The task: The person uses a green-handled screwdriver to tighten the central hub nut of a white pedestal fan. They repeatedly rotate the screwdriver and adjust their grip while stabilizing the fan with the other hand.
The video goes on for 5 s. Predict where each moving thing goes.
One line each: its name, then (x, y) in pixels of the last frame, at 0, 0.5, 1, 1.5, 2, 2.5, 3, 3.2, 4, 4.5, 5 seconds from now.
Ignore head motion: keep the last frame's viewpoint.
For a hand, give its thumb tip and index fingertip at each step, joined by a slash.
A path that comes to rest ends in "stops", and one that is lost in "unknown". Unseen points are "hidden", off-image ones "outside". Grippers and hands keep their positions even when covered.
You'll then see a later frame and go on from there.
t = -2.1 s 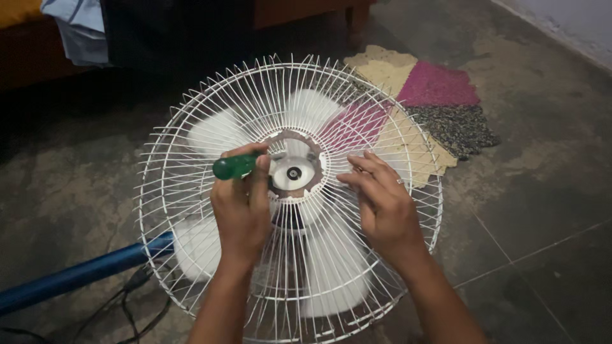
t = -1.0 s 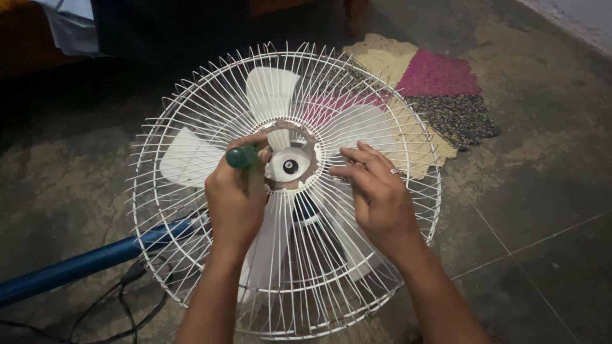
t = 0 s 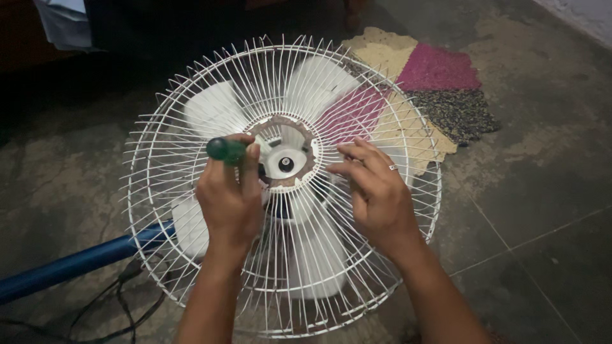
green-handled screwdriver: (232, 153) (246, 156) (263, 163) (257, 159) (202, 143) (248, 149) (258, 152) (262, 158) (279, 144) (285, 138) (278, 128)
white pedestal fan: (286, 172) (286, 171) (289, 170) (287, 167) (286, 168) (282, 169) (282, 171) (280, 174) (259, 177) (259, 178) (262, 172)
left hand: (253, 142)/(254, 139) (263, 145)/(263, 142) (278, 150)/(278, 145) (274, 148)/(273, 142) (227, 137)/(236, 136) (267, 148)/(263, 151) (278, 157)/(273, 144) (287, 161)/(265, 154) (219, 141)/(213, 125) (199, 183)/(176, 158) (219, 185)/(192, 156)
right hand: (357, 177)/(333, 167) (353, 177)/(332, 166) (352, 177)/(332, 168) (354, 178)/(333, 167) (355, 177)/(331, 167) (352, 178)/(330, 167) (349, 174)/(328, 165) (348, 170)/(324, 153) (284, 139)/(282, 118) (292, 144)/(293, 125) (278, 122)/(280, 112)

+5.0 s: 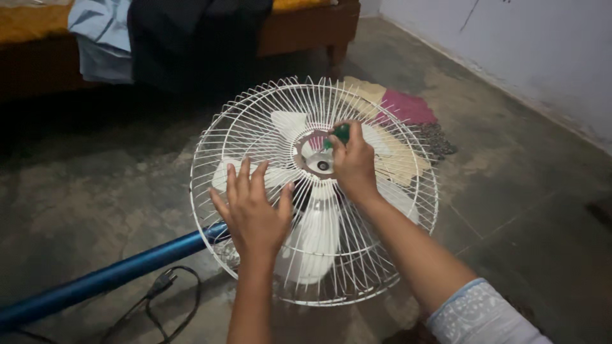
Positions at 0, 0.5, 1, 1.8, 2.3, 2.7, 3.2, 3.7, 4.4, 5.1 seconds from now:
green-handled screwdriver: (334, 140) (348, 154) (348, 141) (352, 150) (344, 134) (335, 134) (330, 117) (317, 140) (308, 147) (251, 158)
left hand: (290, 184)/(263, 163) (281, 176)/(249, 154) (281, 176)/(251, 155) (280, 173)/(252, 156) (279, 172)/(254, 157) (278, 172)/(256, 158) (267, 172)/(256, 159) (263, 177)/(256, 157) (310, 170)/(291, 146) (268, 160)/(277, 156)
right hand: (335, 135)/(335, 128) (351, 148)/(348, 136) (350, 136)/(349, 122) (355, 135)/(359, 128) (348, 119)/(357, 112) (337, 127)/(343, 116) (330, 108)/(335, 99) (319, 144)/(315, 131) (315, 148)/(315, 128) (323, 166)/(318, 154)

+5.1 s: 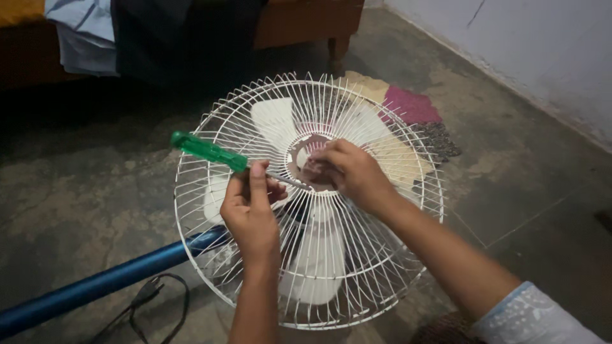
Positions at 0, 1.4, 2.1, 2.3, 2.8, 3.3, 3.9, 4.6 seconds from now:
green-handled screwdriver: (239, 163) (236, 169) (232, 168) (234, 168) (227, 169) (230, 171) stops
left hand: (258, 166)/(268, 162) (248, 172)/(260, 169) (246, 170)/(260, 167) stops
right hand: (318, 172)/(313, 159) (307, 171)/(312, 169) (309, 175)/(309, 172) (312, 176)/(314, 172) (313, 161)/(311, 149) (329, 180)/(336, 181) (296, 165)/(309, 164) (306, 172)/(304, 170)

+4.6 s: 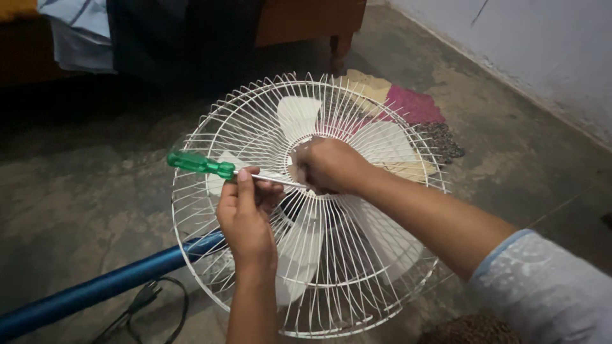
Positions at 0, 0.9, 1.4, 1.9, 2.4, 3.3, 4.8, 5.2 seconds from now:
green-handled screwdriver: (231, 171) (235, 169) (249, 159) (306, 157) (310, 151) (303, 131) (318, 130) (311, 125)
white pedestal fan: (311, 191) (312, 189) (315, 179) (319, 181) stops
small pink cloth: hidden hidden (317, 141) (343, 139) (342, 140) (330, 140) (327, 136) (331, 127)
left hand: (241, 172)/(256, 169) (243, 172)/(258, 170) (264, 161)/(274, 162) (312, 165)/(310, 160) (313, 157)/(309, 151) (310, 139)/(304, 138) (324, 141)/(314, 143) (320, 138)/(309, 137)
right hand: (307, 172)/(305, 170) (307, 172)/(306, 169) (325, 140)/(324, 127) (355, 134)/(337, 125) (351, 135)/(339, 132) (338, 135)/(335, 134) (334, 132)/(330, 130) (329, 132)/(325, 125)

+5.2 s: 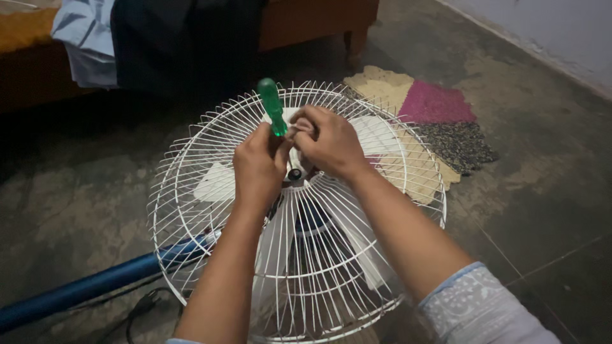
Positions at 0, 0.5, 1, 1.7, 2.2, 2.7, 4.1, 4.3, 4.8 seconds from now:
green-handled screwdriver: (279, 129) (280, 132) (287, 131) (304, 119) (294, 125) (294, 124) (266, 129) (282, 137) (292, 133)
small pink cloth: (302, 129) (310, 132) (309, 143) (305, 153) (311, 157) (305, 157) (316, 141) (322, 140) (309, 169)
left hand: (289, 140)/(278, 140) (288, 145)/(285, 142) (288, 152)/(287, 146) (294, 158)/(296, 149) (297, 157)/(296, 149) (296, 162)/(298, 151) (278, 140)/(278, 136) (288, 151)/(289, 144) (294, 155)/(288, 138)
right hand: (298, 135)/(299, 127) (288, 143)/(286, 121) (288, 147)/(284, 129) (276, 127)/(299, 119) (290, 134)/(289, 113) (279, 135)/(283, 123) (324, 97)/(315, 115) (335, 96)/(320, 114) (292, 144)/(287, 118)

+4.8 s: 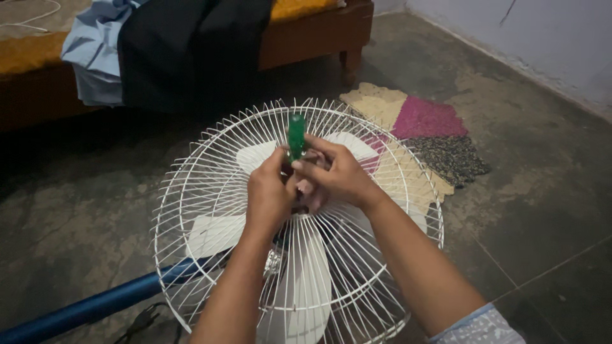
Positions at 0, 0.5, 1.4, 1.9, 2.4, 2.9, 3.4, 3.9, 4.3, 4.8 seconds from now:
green-handled screwdriver: (296, 153) (302, 147) (306, 151) (281, 158) (299, 167) (302, 171) (299, 172) (224, 172) (172, 214) (198, 202)
white pedestal fan: (299, 208) (302, 207) (304, 208) (305, 205) (312, 208) (313, 205) (312, 206) (305, 204) (292, 211) (293, 208)
small pink cloth: (314, 188) (317, 185) (318, 191) (361, 173) (365, 183) (365, 184) (359, 186) (375, 189) (199, 218) (291, 181)
left hand: (299, 174)/(293, 157) (295, 178)/(296, 163) (293, 182)/(295, 174) (297, 172)/(293, 167) (305, 183)/(305, 174) (310, 185)/(312, 176) (315, 184)/(304, 180) (248, 158)/(249, 156) (195, 207)/(217, 182) (194, 182)/(196, 177)
right hand: (297, 164)/(292, 138) (290, 158)/(302, 144) (295, 169)/(308, 151) (374, 179)/(366, 157) (370, 189)/(369, 162) (376, 192)/(363, 171) (373, 193)/(362, 175) (391, 189)/(368, 175) (205, 225)/(212, 211) (302, 203)/(295, 191)

